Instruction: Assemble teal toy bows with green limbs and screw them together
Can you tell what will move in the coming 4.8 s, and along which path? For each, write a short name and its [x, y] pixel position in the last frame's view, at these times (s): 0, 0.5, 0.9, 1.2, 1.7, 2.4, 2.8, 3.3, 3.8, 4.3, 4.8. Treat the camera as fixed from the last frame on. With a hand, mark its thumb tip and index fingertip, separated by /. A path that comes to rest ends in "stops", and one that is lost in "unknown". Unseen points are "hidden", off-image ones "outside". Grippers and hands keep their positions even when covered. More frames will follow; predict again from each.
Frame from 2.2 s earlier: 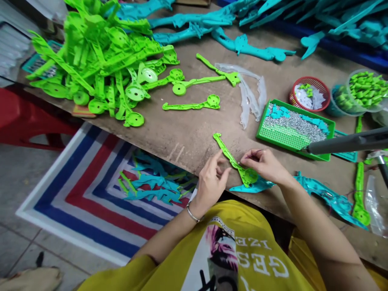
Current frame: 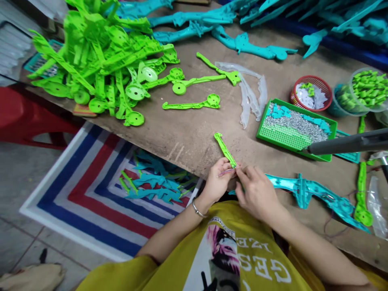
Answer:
left hand: [242, 169]/[236, 162] [238, 170]/[231, 155] [233, 161]/[228, 150] [234, 159]/[229, 152] [232, 161]/[228, 155] [231, 161]/[228, 152] [231, 160]/[227, 151] [231, 160]/[227, 151] [235, 158]/[228, 153] [241, 165]/[228, 154] [241, 170]/[229, 152]
right hand: [239, 181]/[235, 170] [233, 163]/[229, 165] [229, 156]/[228, 157] [231, 156]/[227, 156] [222, 152]/[215, 156] [228, 149]/[221, 143] [228, 149]/[221, 141] [230, 153]/[223, 146] [240, 154]/[234, 151] [244, 179]/[240, 175] [246, 180]/[243, 181]

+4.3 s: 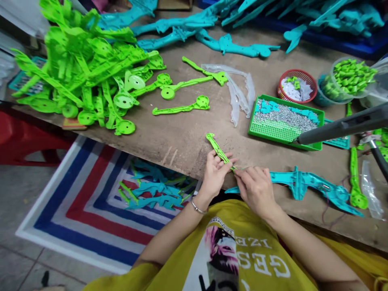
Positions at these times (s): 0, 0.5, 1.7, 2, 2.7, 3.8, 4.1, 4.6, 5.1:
teal bow body half: [297, 181] [297, 181] [297, 181] [297, 181] [303, 179] [307, 178] [307, 176] [311, 179] [315, 178]
left hand: [235, 162]/[222, 153] [236, 167]/[222, 151] [234, 167]/[221, 150] [234, 169]/[225, 149] [252, 190]/[255, 174] [253, 187]/[260, 175] [252, 189]/[260, 175] [253, 188]/[259, 175] [254, 176]/[256, 163]
right hand: [239, 175]/[235, 173] [241, 176]/[239, 178] [253, 182]/[247, 180] [253, 176]/[251, 178] [260, 172]/[257, 173] [269, 175]/[264, 177] [274, 175]/[264, 175] [284, 175]/[278, 176] [284, 174]/[278, 175]

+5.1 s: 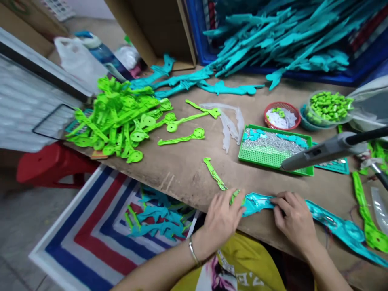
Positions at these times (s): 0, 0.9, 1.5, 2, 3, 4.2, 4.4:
translucent plastic blade insert: [226, 133] [203, 179] [211, 185] stops
teal bow body half: [301, 209] [291, 209] stops
left hand: [242, 204]/[244, 190] [209, 184]/[201, 170] [222, 194]/[203, 170] [223, 196]/[203, 169] [222, 196]/[208, 164] [224, 196]/[210, 164] [212, 183]/[207, 162]
right hand: [277, 203]/[271, 203] [253, 186]/[250, 185] [237, 185]/[233, 182] [236, 186]/[232, 183] [233, 190]/[229, 182] [237, 191]/[227, 180] [240, 188]/[231, 176]

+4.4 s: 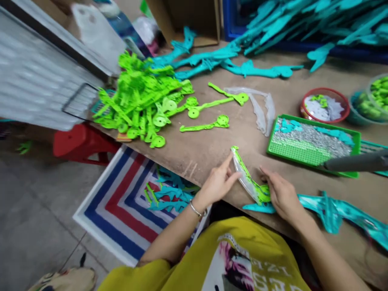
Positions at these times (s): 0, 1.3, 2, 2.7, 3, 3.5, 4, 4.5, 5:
green limb half with wiring channel: [250, 178] [251, 179] hidden hidden hidden hidden [257, 182] [255, 180] [251, 181]
green limb cover half: [210, 104] [215, 94] [244, 169] [245, 171] [248, 174] [249, 176] [256, 179] [256, 178] [251, 179]
translucent plastic blade insert: [245, 179] [244, 179] [244, 179] [243, 178] [246, 183] [248, 185] [255, 179] stops
left hand: [241, 176]/[234, 153] [210, 102]/[215, 101] [226, 149]/[225, 140] [238, 154]/[234, 141] [238, 154]/[235, 142] [243, 151]/[241, 154] [262, 183]/[258, 177] [268, 188]/[262, 184] [271, 193]/[259, 183]
right hand: [270, 183]/[260, 170] [288, 179]/[282, 172] [253, 184]/[249, 175] [249, 176]/[248, 175] [241, 167]/[241, 156] [241, 169]/[244, 155] [242, 166]/[245, 170] [277, 208]/[270, 198] [275, 209]/[270, 198]

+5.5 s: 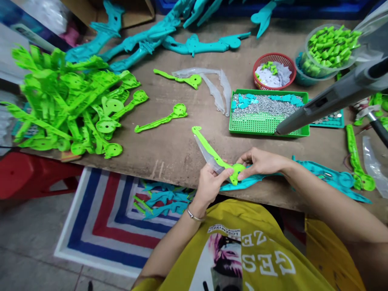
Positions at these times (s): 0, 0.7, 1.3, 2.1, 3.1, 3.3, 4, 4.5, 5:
right hand: [238, 179]/[236, 174] [249, 170]/[240, 163] [251, 170]/[248, 172] [247, 167]/[243, 165] [241, 180]/[233, 164] [240, 178]/[232, 164] [235, 180]/[232, 168] [237, 179]/[231, 164] [237, 169]/[233, 161]

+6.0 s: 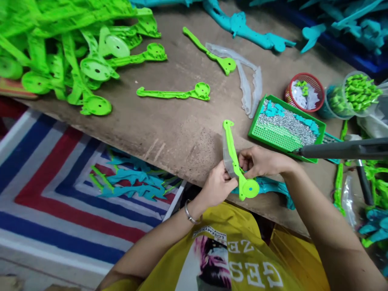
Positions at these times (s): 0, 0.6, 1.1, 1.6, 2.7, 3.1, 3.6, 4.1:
green limb half with wiring channel: [241, 171] [238, 165] [238, 165] [236, 162] [236, 162] [237, 163] [236, 166] [237, 168]
green limb cover half: [235, 163] [230, 165] [231, 167] [233, 161] [232, 120] stops
translucent plastic blade insert: [228, 160] [224, 157] [224, 156] [227, 157] [227, 157] [229, 161] [228, 162] [234, 173]
left hand: [244, 181]/[240, 168] [245, 180]/[237, 168] [244, 180]/[236, 169] [245, 176]/[236, 164] [243, 172]/[235, 163] [245, 176]/[236, 166] [247, 177]/[234, 169] [237, 181]/[243, 170]
right hand: [245, 179]/[242, 169] [247, 177]/[243, 169] [246, 178]/[243, 170] [245, 177]/[246, 168] [240, 134]/[235, 125] [216, 127]/[224, 129] [246, 153]/[240, 146] [255, 186]/[254, 186]

